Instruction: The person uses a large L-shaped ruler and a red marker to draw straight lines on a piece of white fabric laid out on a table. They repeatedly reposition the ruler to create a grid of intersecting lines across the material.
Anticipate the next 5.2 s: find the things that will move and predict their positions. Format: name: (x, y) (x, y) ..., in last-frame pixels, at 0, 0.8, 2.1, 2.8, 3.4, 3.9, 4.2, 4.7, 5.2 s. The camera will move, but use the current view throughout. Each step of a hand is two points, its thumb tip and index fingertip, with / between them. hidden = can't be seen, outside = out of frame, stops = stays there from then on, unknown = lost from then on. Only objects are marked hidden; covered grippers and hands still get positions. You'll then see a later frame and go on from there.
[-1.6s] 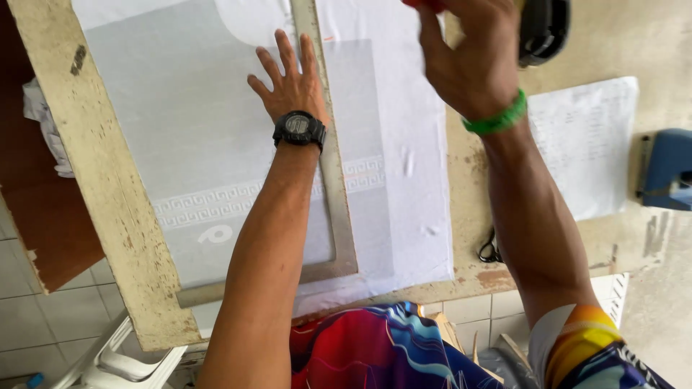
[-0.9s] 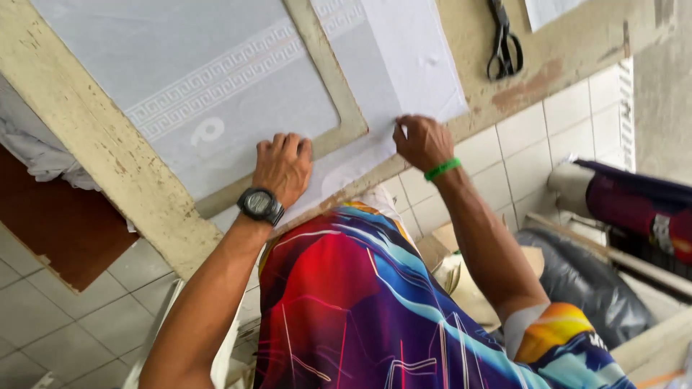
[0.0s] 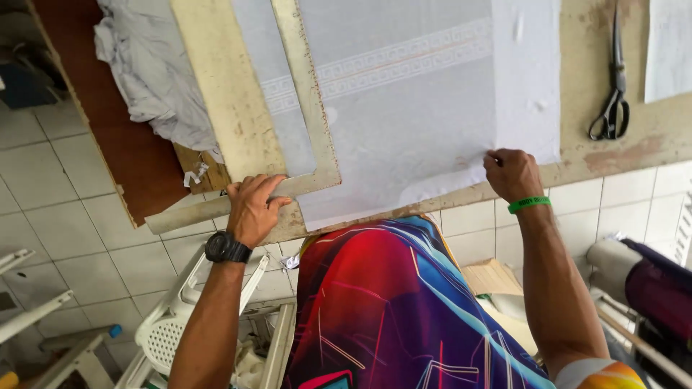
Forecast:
L-shaped metal ruler: (302, 65) (299, 83) (305, 108) (291, 56) (291, 62) (350, 54) (403, 48) (559, 28) (453, 165)
red marker chalk: hidden (460, 157) (345, 171) outside outside hidden hidden hidden hidden
left hand: (291, 199)/(284, 180) (287, 205)/(281, 186) (316, 191)/(317, 183) (281, 11)/outside (278, 10)/outside unknown
right hand: (486, 160)/(487, 157) (461, 169)/(450, 141) (352, 179)/(351, 178) outside outside (462, 191)/(454, 199) (450, 249)/(430, 208) (691, 128)/(654, 127) (590, 168)/(562, 189)

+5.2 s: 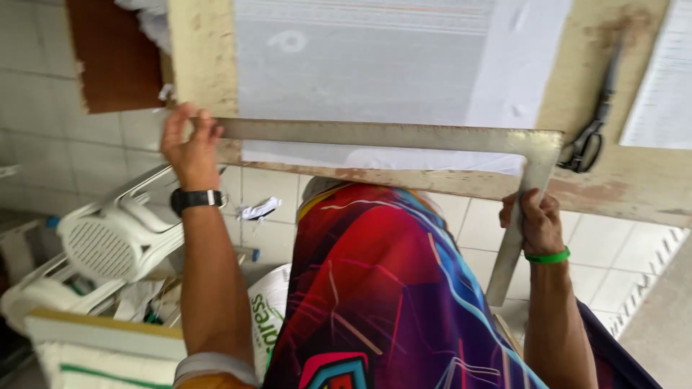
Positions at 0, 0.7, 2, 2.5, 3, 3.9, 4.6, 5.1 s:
L-shaped metal ruler: (405, 136) (364, 151) (356, 148) (363, 142) (360, 141) (363, 145) (359, 145) (316, 147)
red marker chalk: hidden hidden (485, 170) (252, 119) (247, 122) hidden hidden hidden
left hand: (209, 113)/(182, 104) (226, 131)/(184, 122) (255, 139)/(203, 126) (262, 135)/(206, 123) (258, 135)/(203, 122) (254, 138)/(206, 134) (202, 129)/(165, 121) (172, 132)/(123, 118)
right hand: (537, 186)/(506, 201) (472, 202)/(506, 187) (470, 182)/(495, 135) (275, 123)/(253, 114) (269, 123)/(253, 122) (476, 199)/(507, 200) (467, 212)/(503, 186) (424, 215)/(459, 190)

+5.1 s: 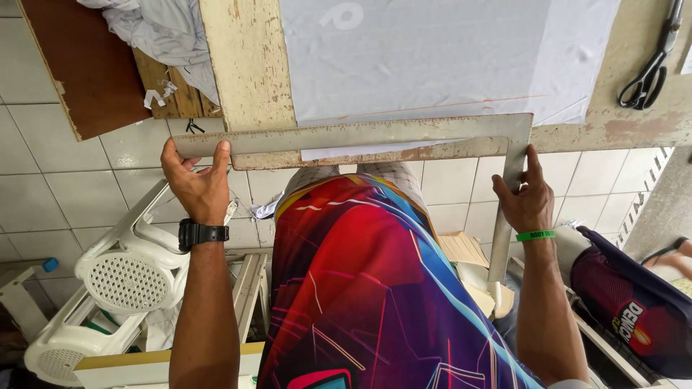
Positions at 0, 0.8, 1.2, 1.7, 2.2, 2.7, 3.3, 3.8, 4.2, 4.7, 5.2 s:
L-shaped metal ruler: (384, 132) (357, 132) (357, 129) (361, 132) (386, 128) (398, 124) (394, 124) (381, 127) (361, 127) (347, 132) (346, 133)
left hand: (225, 145)/(169, 139) (207, 149)/(146, 146) (204, 150)/(144, 149) (195, 148)/(154, 144) (212, 141)/(169, 134) (230, 141)/(189, 138) (226, 140)/(186, 135) (213, 143)/(175, 140) (205, 146)/(153, 143) (192, 152)/(138, 150) (190, 152)/(135, 148)
right hand: (497, 180)/(531, 149) (470, 173)/(500, 143) (471, 171)/(500, 141) (472, 178)/(505, 148) (486, 178)/(518, 148) (506, 169)/(538, 140) (505, 160)/(531, 149) (492, 159)/(517, 152) (474, 161)/(498, 149) (464, 165)/(490, 135) (462, 165)/(489, 134)

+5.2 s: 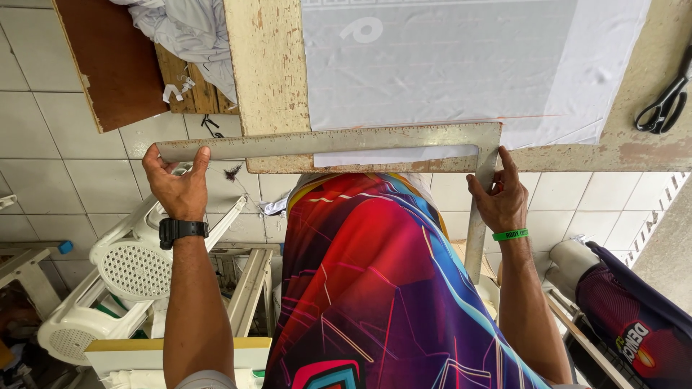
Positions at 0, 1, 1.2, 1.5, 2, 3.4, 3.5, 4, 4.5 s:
L-shaped metal ruler: (359, 139) (364, 137) (364, 136) (363, 137) (360, 138) (378, 136) (388, 135) (393, 133) (384, 133)
red marker chalk: hidden (502, 187) (501, 186) (501, 186) (498, 187) hidden hidden (531, 121) (510, 114)
left hand: (206, 150)/(155, 145) (211, 147)/(161, 142) (212, 148)/(162, 142) (211, 149)/(161, 143) (209, 149)/(157, 143) (447, 159)/(465, 134) (467, 159)/(480, 139) (481, 174)/(496, 126) (479, 152)/(488, 134)
right hand: (473, 177)/(502, 148) (477, 176)/(507, 146) (476, 176)/(506, 147) (476, 175)/(505, 146) (474, 175)/(504, 146) (487, 166)/(502, 146) (490, 167)/(500, 145) (528, 124)/(531, 119) (514, 117)/(512, 103)

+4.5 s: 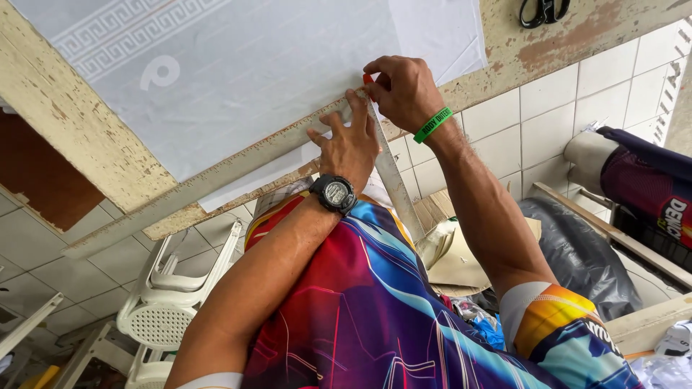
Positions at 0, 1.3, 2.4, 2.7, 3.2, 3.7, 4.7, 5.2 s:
L-shaped metal ruler: (249, 157) (218, 176) (222, 175) (221, 174) (223, 173) (221, 174) (225, 171) (266, 151)
red marker chalk: (368, 80) (239, 137) (244, 133) (242, 132) (228, 142) (244, 134) (384, 195) hidden
left hand: (361, 130)/(360, 108) (307, 186)/(272, 151) (311, 186)/(275, 151) (312, 188)/(274, 153) (311, 189)/(280, 159) (311, 188)/(274, 153) (308, 194)/(278, 150) (344, 173)/(331, 127)
right hand: (372, 82)/(364, 67) (237, 141)/(232, 123) (243, 136)/(242, 127) (243, 135)/(243, 127) (227, 145)/(227, 135) (244, 137)/(244, 127) (392, 179)/(381, 180) (393, 183)/(411, 155)

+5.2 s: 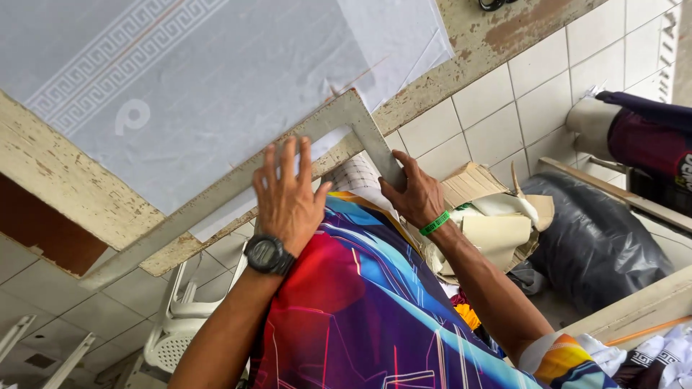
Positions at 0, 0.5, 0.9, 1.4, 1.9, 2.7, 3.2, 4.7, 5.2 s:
L-shaped metal ruler: (247, 173) (253, 165) (254, 166) (255, 165) (257, 162) (259, 158) (254, 163) (156, 149) (176, 138)
red marker chalk: hidden hidden hidden hidden hidden (374, 70) (355, 70) hidden (280, 202)
left hand: (327, 183)/(306, 140) (347, 158)/(331, 117) (346, 156)/(328, 117) (344, 155)/(328, 117) (344, 150)/(328, 119) (372, 135)/(351, 91) (363, 130)/(350, 112) (216, 222)/(192, 207) (233, 215)/(214, 201)
right hand: (382, 184)/(395, 154) (387, 176)/(399, 144) (384, 177)/(396, 147) (384, 177)/(396, 147) (395, 170)/(410, 143) (377, 72)/(372, 64) (357, 75)/(349, 61) (303, 231)/(286, 230) (285, 209)/(274, 195)

